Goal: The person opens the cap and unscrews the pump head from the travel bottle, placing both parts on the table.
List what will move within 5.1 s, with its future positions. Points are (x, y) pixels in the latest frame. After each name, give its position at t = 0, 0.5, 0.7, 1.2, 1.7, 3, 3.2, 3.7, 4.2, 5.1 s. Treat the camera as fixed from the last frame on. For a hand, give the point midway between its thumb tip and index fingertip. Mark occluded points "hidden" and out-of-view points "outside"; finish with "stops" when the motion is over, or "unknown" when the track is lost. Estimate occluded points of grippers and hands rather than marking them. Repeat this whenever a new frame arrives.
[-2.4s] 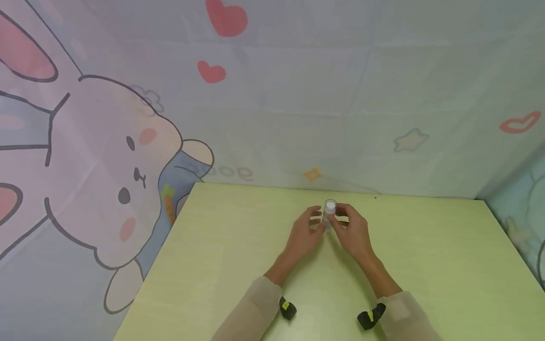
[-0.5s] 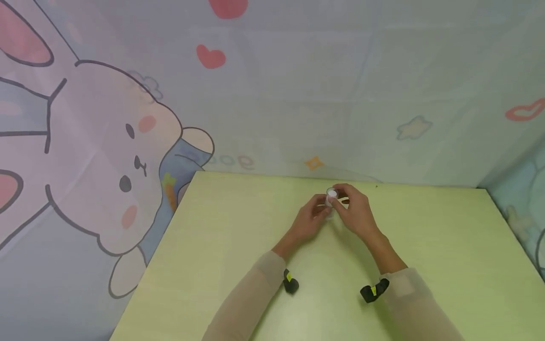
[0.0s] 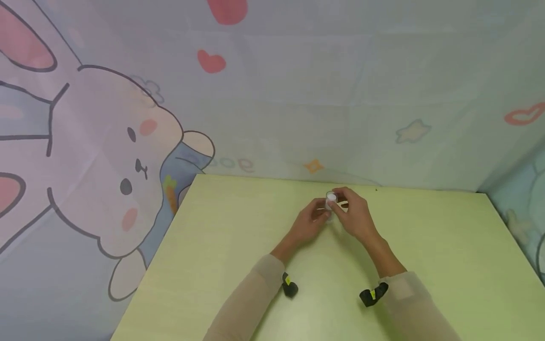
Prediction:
clear plastic cap: (331, 197) (332, 197) (332, 197) (331, 196) (331, 195) (333, 192) (333, 192) (335, 191) (336, 189) (340, 187)
right hand: (325, 195) (325, 196) (325, 196) (324, 195) (325, 194) (327, 191) (327, 191) (328, 191) (330, 189) (334, 185)

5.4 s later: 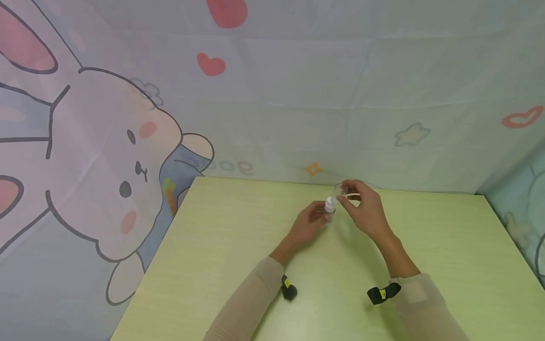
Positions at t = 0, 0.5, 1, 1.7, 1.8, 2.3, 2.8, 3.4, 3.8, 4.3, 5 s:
clear plastic cap: (340, 190) (343, 191) (346, 191) (347, 193) (346, 194) (346, 198) (345, 202) (343, 206) (342, 209) (342, 212) (342, 214)
right hand: (334, 189) (336, 189) (339, 190) (340, 192) (340, 193) (339, 197) (338, 200) (337, 204) (337, 206) (336, 209) (337, 212)

